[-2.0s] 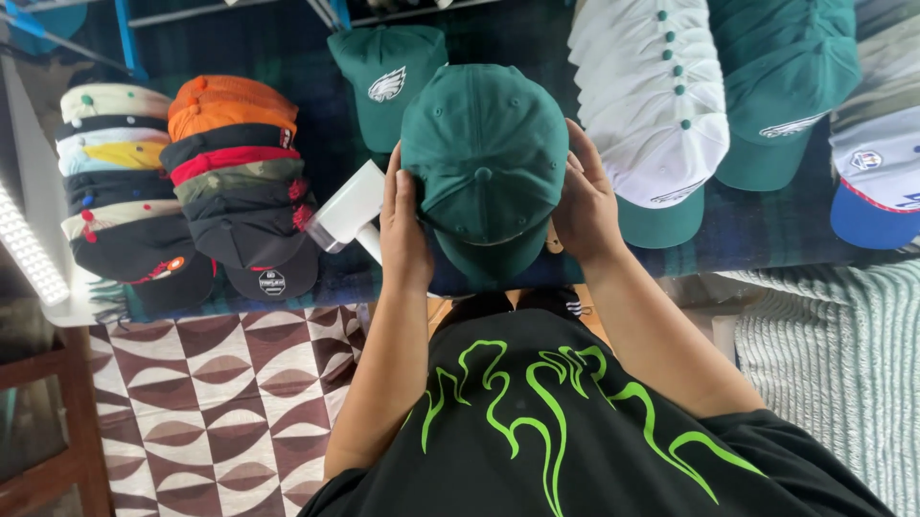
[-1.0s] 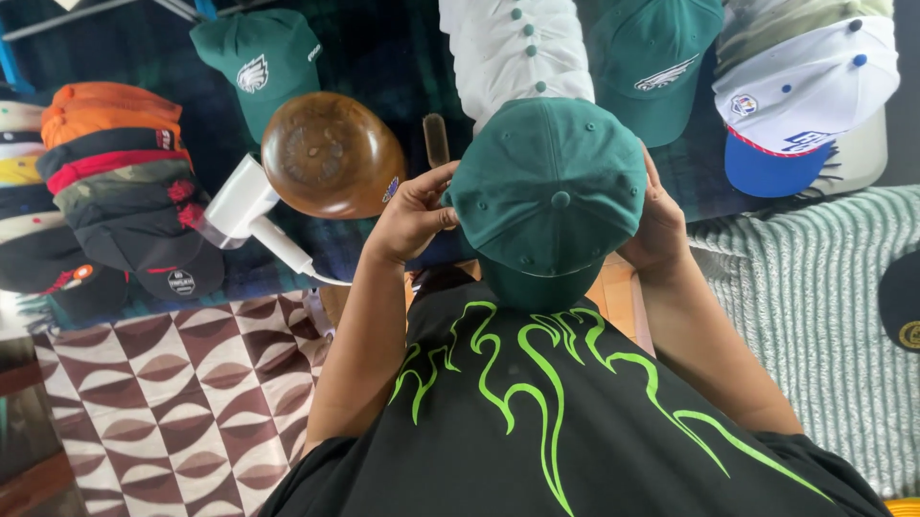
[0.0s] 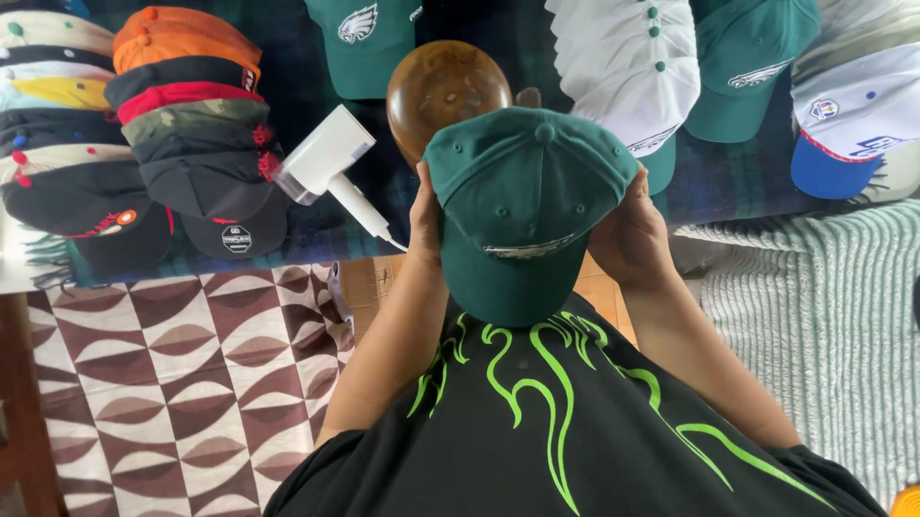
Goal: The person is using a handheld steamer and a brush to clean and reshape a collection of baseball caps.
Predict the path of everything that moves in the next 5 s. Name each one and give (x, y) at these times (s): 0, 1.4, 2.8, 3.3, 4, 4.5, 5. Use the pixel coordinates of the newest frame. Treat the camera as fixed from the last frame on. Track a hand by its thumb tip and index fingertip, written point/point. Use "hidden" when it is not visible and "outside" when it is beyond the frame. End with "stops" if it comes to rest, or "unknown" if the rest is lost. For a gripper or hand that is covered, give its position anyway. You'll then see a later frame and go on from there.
green baseball cap with eagle logo: (526, 208) (574, 236) (764, 96) (763, 81) (762, 68) (745, 77) (740, 86)
left hand: (416, 148)/(474, 145) (516, 142)/(551, 174) (736, 128)/(706, 124) (759, 99)/(689, 93) (769, 50)/(693, 59) (742, 43)/(678, 59) (752, 75)/(698, 113)
right hand: (641, 178)/(617, 170) (668, 242)/(609, 232) (795, 43)/(779, 24) (789, 32)/(782, 7) (818, 38)/(822, 19) (771, 66)/(784, 57) (767, 83)/(780, 70)

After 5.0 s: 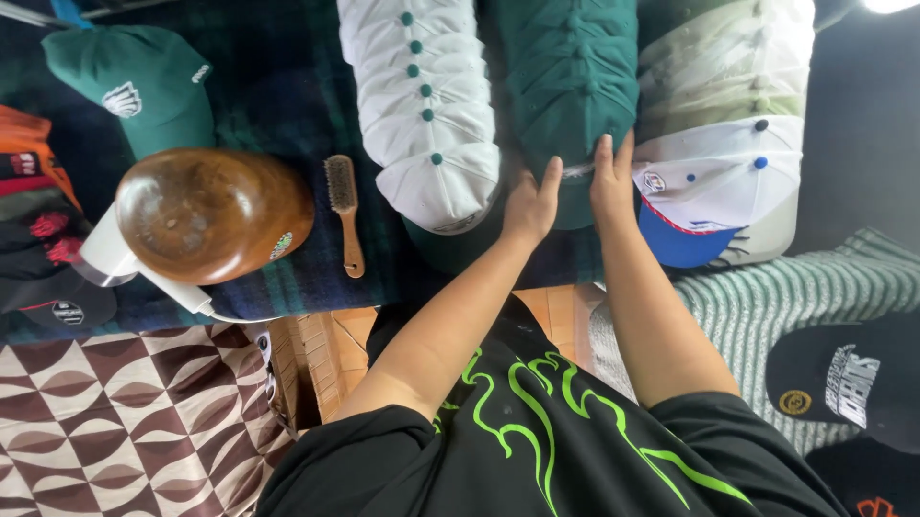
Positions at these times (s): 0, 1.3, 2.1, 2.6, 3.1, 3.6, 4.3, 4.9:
green baseball cap with eagle logo: (572, 146) (547, 147) stops
green baseball cap with eagle logo: (137, 86) (137, 86) (85, 87) (192, 220) (244, 226) (237, 257) (235, 199) (217, 171)
left hand: (557, 152)/(536, 170) (149, 186)/(164, 173) (69, 191)/(60, 157) (88, 260)/(85, 243) (96, 271)/(86, 255) (97, 288)/(97, 272) (89, 229)/(98, 209) (111, 216)/(117, 201)
right hand: (609, 138)/(632, 118) (143, 197)/(120, 184) (144, 194)/(127, 187) (157, 179)/(152, 170) (305, 165)/(298, 169) (281, 201)/(268, 214) (233, 167)/(206, 189) (304, 151)/(292, 133)

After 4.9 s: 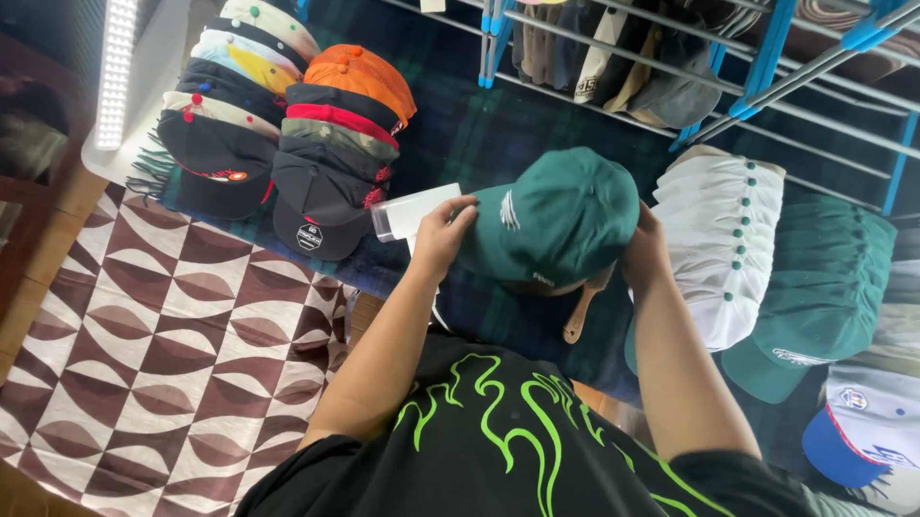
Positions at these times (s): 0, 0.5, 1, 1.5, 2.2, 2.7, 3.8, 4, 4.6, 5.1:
green baseball cap with eagle logo: (553, 218) (548, 229) (540, 231) (540, 235) (540, 237) (530, 244) (540, 249) stops
left hand: (473, 207)/(474, 197) (470, 249)/(472, 229) (468, 239)/(477, 217) (478, 255)/(466, 216) (494, 307)/(475, 256) (492, 280)/(465, 233) (491, 283)/(479, 244) (496, 218)/(490, 193) (506, 204)/(513, 188) (535, 211)/(537, 187)
right hand: (642, 245)/(638, 228) (612, 240)/(608, 220) (609, 252)/(602, 229) (621, 243)/(611, 229) (635, 227)/(617, 217) (589, 209)/(590, 190) (604, 240)/(609, 217) (606, 230)/(604, 208) (583, 217)/(593, 197) (553, 220)/(563, 192)

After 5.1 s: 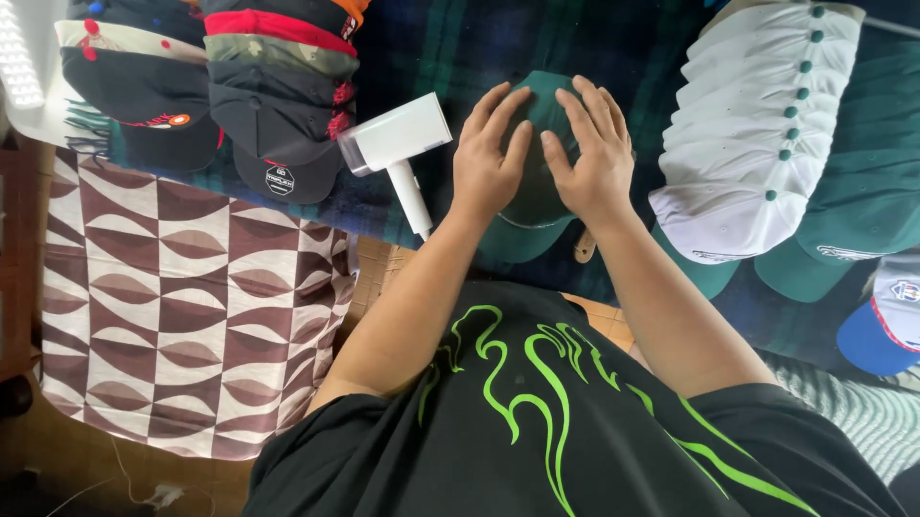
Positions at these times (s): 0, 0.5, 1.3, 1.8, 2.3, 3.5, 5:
wooden-handled brush: (585, 247) (585, 247) (585, 247) (585, 247) (585, 247) (585, 247) (543, 266)
left hand: (524, 127)/(524, 93) (500, 113)/(513, 88) (478, 109)/(504, 86) (523, 85)/(553, 83) (469, 134)/(482, 112) (429, 216)/(419, 201) (485, 210)/(478, 202)
right hand: (547, 134)/(559, 94) (547, 131)/(555, 88) (606, 113)/(587, 90) (585, 113)/(591, 88) (609, 157)/(616, 129) (533, 267)/(535, 254) (514, 302)/(549, 281)

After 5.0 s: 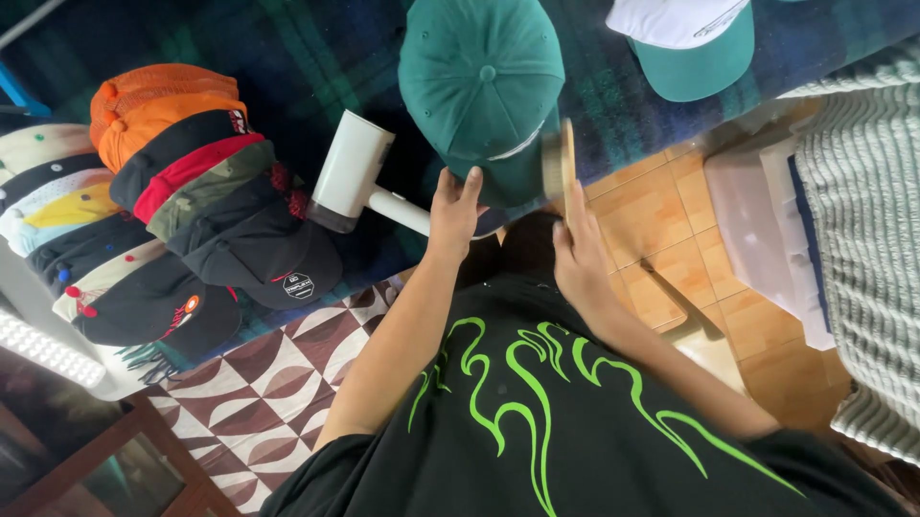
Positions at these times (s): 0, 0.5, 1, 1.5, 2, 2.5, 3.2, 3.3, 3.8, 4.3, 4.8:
green baseball cap with eagle logo: (483, 89) (477, 96) (472, 98) (479, 93) (478, 91) (473, 97) (476, 100) (473, 98) (482, 105) stops
wooden-handled brush: (563, 172) (626, 145) (589, 39) (539, 200) (608, 97) (565, 74) (570, 193) (565, 130) (556, 225) (405, 158) (616, 189)
left hand: (472, 168)/(462, 166) (472, 167)/(458, 161) (471, 165)/(451, 164) (470, 168)/(459, 161) (469, 171)/(450, 160) (465, 171)/(453, 162) (468, 168)/(453, 162) (467, 167)/(448, 162) (468, 171)/(456, 162) (417, 181)/(470, 174) (408, 181)/(465, 189)
right hand: (564, 225)/(580, 180) (618, 205)/(632, 160) (567, 94)/(590, 42) (538, 252)/(557, 208) (598, 159)/(631, 100) (562, 123)/(573, 80) (567, 239)/(573, 201) (552, 187)/(563, 147) (573, 272)/(566, 242) (450, 201)/(410, 176) (648, 228)/(617, 209)

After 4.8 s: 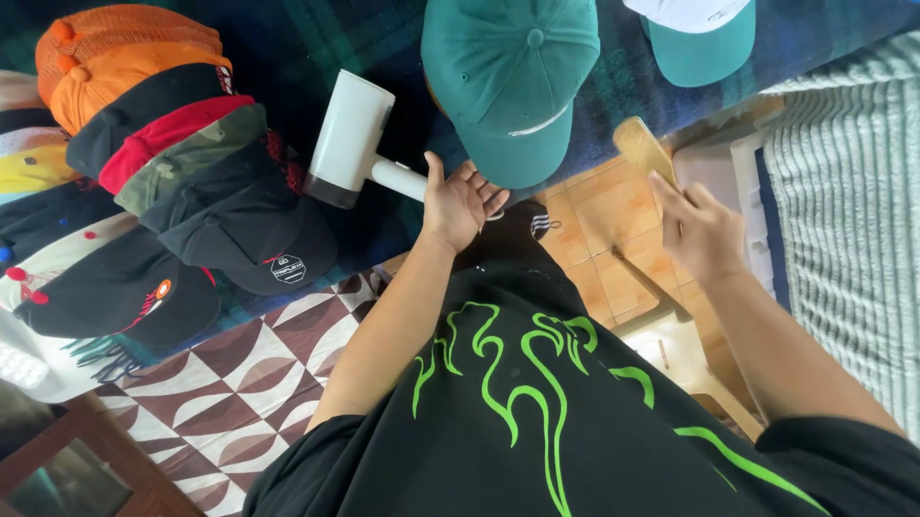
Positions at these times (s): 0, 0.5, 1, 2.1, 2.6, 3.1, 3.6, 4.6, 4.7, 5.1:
green baseball cap with eagle logo: (510, 75) (510, 75) (510, 75) (510, 75) (501, 66) (510, 75) (503, 63) (508, 61) (509, 65) (510, 40)
wooden-handled brush: (650, 161) (453, 156) (579, 187) (543, 176) (558, 142) (629, 21) (620, 31) (572, 214) (533, 192) (422, 109)
left hand: (423, 150)/(484, 161) (419, 158)/(475, 151) (438, 151)/(477, 157) (472, 162)/(471, 157) (472, 164)/(471, 155) (477, 164)/(474, 161) (475, 160)/(474, 161) (483, 162)/(477, 152) (482, 164)/(480, 154) (486, 170)/(490, 161)
right hand: (665, 204)/(637, 185) (506, 187)/(473, 174) (612, 222)/(587, 209) (597, 178)/(561, 185) (614, 144)/(576, 159) (625, 78)/(641, 26) (615, 81)/(628, 41) (580, 258)/(579, 222) (547, 236)/(536, 208) (482, 167)/(442, 138)

